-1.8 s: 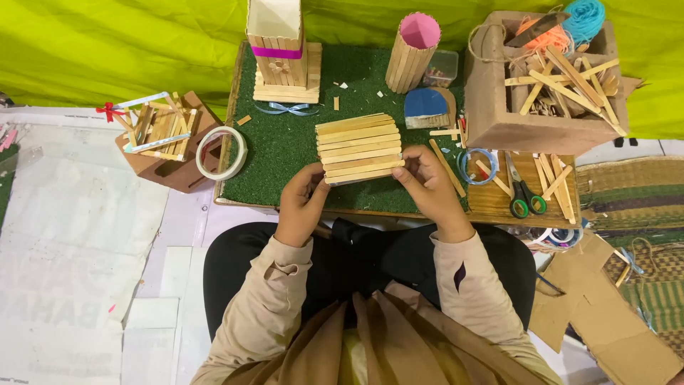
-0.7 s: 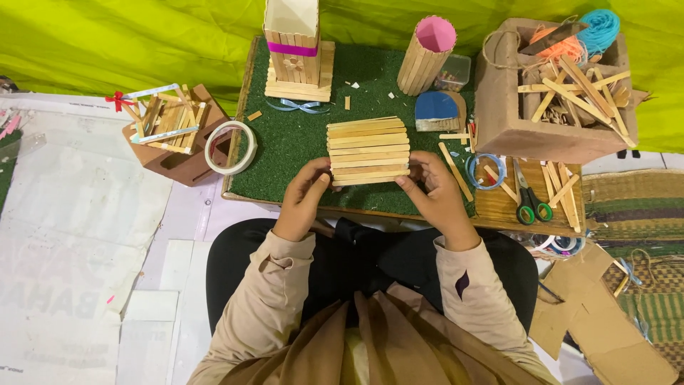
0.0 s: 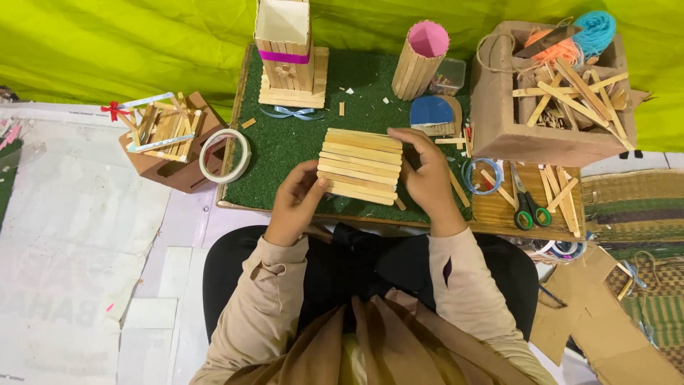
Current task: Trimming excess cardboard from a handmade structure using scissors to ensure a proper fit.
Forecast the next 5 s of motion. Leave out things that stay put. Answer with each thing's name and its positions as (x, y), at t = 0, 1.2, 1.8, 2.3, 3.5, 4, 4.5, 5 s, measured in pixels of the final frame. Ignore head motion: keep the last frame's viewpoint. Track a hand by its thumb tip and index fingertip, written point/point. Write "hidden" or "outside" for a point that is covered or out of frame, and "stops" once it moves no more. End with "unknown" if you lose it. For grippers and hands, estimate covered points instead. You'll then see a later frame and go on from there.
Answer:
curved cardboard panel covered with popsicle sticks: (360, 166) (346, 170) (343, 173) (341, 168) (342, 154) stops
blue arched cardboard end piece: (432, 115) (432, 115) (432, 115) (432, 115) (432, 115) (423, 117) (360, 203) (350, 196)
left hand: (326, 181)/(327, 164) (328, 181)/(315, 148) (319, 176)/(305, 152) (309, 187)/(304, 143) (312, 172)/(317, 148) (311, 174)/(314, 149) (315, 177)/(313, 148) (316, 180)/(320, 157)
right hand: (395, 154)/(389, 128) (392, 176)/(378, 162) (378, 188)/(366, 173) (367, 198)/(378, 166) (404, 151)/(403, 133) (418, 124)/(429, 108) (373, 207)/(389, 202) (367, 197)/(375, 194)

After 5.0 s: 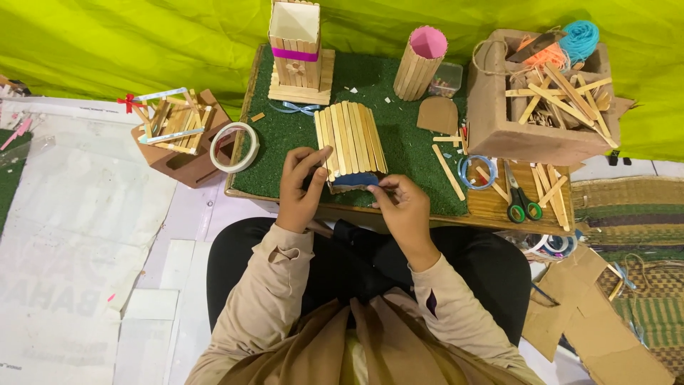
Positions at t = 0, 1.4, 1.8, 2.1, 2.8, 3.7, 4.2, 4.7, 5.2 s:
curved cardboard panel covered with popsicle sticks: (349, 142) (364, 141) (360, 138) (360, 143) (369, 153) (358, 155) (353, 146) (349, 138) (344, 130)
blue arched cardboard end piece: (356, 182) (420, 131) stops
left hand: (324, 168)/(328, 147) (348, 182)/(312, 135) (345, 181)/(316, 137) (335, 174)/(303, 138) (364, 195)/(362, 163) (345, 190)/(327, 197) (340, 188)/(329, 186) (339, 185)/(322, 190) (337, 185)/(330, 180)
right hand: (370, 189)/(378, 186) (368, 171)/(395, 141) (375, 172)/(392, 142) (376, 161)/(382, 152) (361, 191)/(377, 171) (382, 179)/(372, 167) (377, 182)/(368, 161) (375, 175)/(371, 167) (366, 172)/(380, 184)

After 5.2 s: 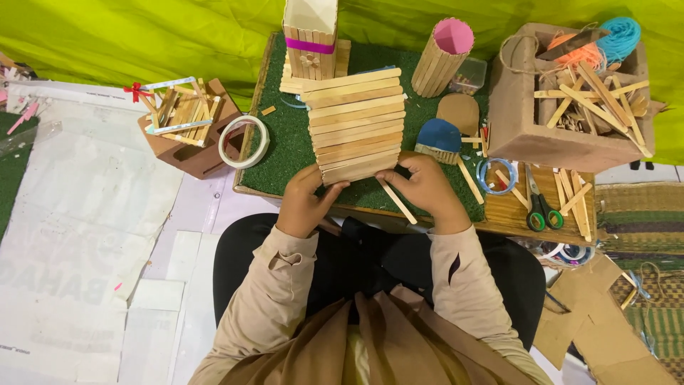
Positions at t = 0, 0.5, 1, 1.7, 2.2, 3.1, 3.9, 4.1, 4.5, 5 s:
curved cardboard panel covered with popsicle sticks: (356, 127) (355, 126) (350, 121) (351, 120) (351, 120) (359, 123) (389, 138) (390, 138) (386, 142) (373, 135)
left hand: (347, 185)/(340, 180) (347, 180)/(340, 178) (344, 179)/(339, 172) (345, 178)/(325, 190) (347, 179)/(328, 190) (353, 180)/(338, 177) (375, 196)/(338, 145) (338, 165)/(308, 146) (350, 174)/(333, 159) (358, 179)/(336, 164)
right hand: (377, 173)/(392, 185) (376, 172)/(382, 174) (377, 169)/(383, 167) (377, 162)/(385, 167) (385, 166)/(383, 166) (392, 155)/(385, 148) (367, 184)/(450, 121) (376, 185)/(446, 113) (388, 177)/(402, 138) (391, 161)/(408, 120)

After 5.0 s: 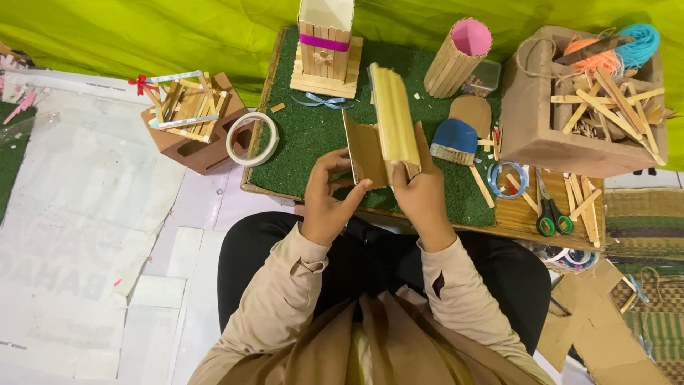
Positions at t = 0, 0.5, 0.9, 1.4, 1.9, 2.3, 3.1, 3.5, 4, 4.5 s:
curved cardboard panel covered with popsicle sticks: (385, 134) (381, 137) (369, 145) (370, 142) (374, 143) (374, 142) (391, 132) (385, 123) (401, 113) (407, 108)
blue arched cardboard end piece: (454, 141) (454, 141) (454, 141) (454, 141) (459, 139) (445, 173) (408, 168) (399, 163) stops
left hand: (369, 179)/(348, 163) (361, 180)/(334, 144) (354, 142)/(346, 101) (356, 118)/(356, 100) (358, 116)/(357, 105) (358, 112)/(361, 105) (374, 149)/(374, 124) (397, 179)/(388, 162) (390, 167)/(382, 173) (397, 169)/(387, 172)
right hand: (402, 160)/(420, 120) (402, 152)/(418, 111) (386, 148)/(407, 108) (416, 156)/(439, 108) (454, 149)/(472, 113) (467, 160)/(459, 156) (418, 155)/(411, 154) (421, 149)/(408, 143) (417, 147)/(444, 134) (415, 151)/(463, 104)

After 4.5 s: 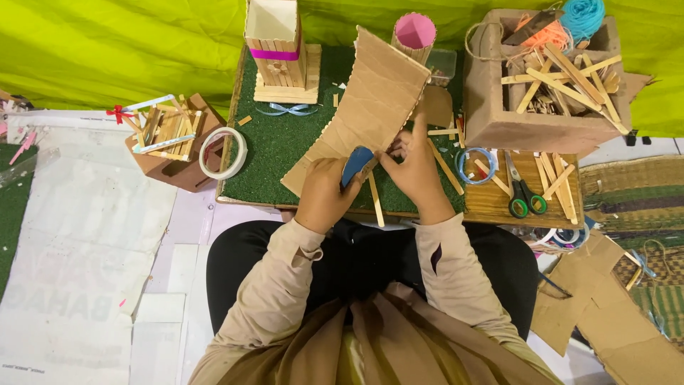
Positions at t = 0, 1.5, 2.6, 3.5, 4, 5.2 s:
curved cardboard panel covered with popsicle sticks: (366, 112) (352, 120) (339, 132) (371, 128) (363, 140) (341, 159)
blue arched cardboard end piece: (359, 167) (359, 161) (359, 161) (339, 160) (345, 165) hidden
left hand: (361, 173)/(352, 177) (358, 173)/(355, 150) (356, 179)/(351, 152) (343, 175)/(337, 158) (343, 178)/(344, 159) (348, 174)/(344, 161)
right hand: (379, 153)/(419, 102) (373, 153)/(379, 134) (385, 155)/(374, 139) (386, 155)/(396, 128) (372, 157)/(382, 134) (356, 157)/(366, 149)

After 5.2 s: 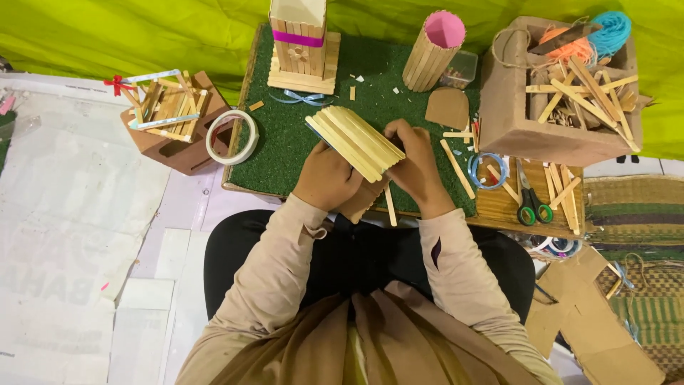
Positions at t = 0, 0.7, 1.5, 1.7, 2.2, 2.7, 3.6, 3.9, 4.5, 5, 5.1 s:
curved cardboard panel covered with popsicle sticks: (357, 150) (372, 136) (382, 129) (369, 143) (388, 126) (399, 115) (376, 115) (370, 116) (356, 118) stops
blue arched cardboard end piece: hidden (367, 153) (367, 150) (361, 161) (375, 151) (381, 154) (381, 159) (381, 161) (376, 162) stops
left hand: (362, 166)/(358, 152) (366, 166)/(367, 153) (365, 163)/(363, 149) (366, 166)/(370, 147) (379, 166)/(363, 161) (380, 168)/(363, 166) (376, 169)/(362, 169) (377, 169)/(363, 172) (369, 171)/(361, 162) (368, 170)/(366, 152) (370, 170)/(367, 154)
right hand: (373, 149)/(386, 142) (388, 148)/(383, 129) (395, 148)/(394, 126) (375, 153)/(384, 123) (403, 146)/(404, 130) (413, 137)/(422, 119) (406, 162)/(410, 130) (406, 164)/(405, 126) (407, 159)/(403, 140) (406, 161)/(403, 134) (401, 161)/(401, 131)

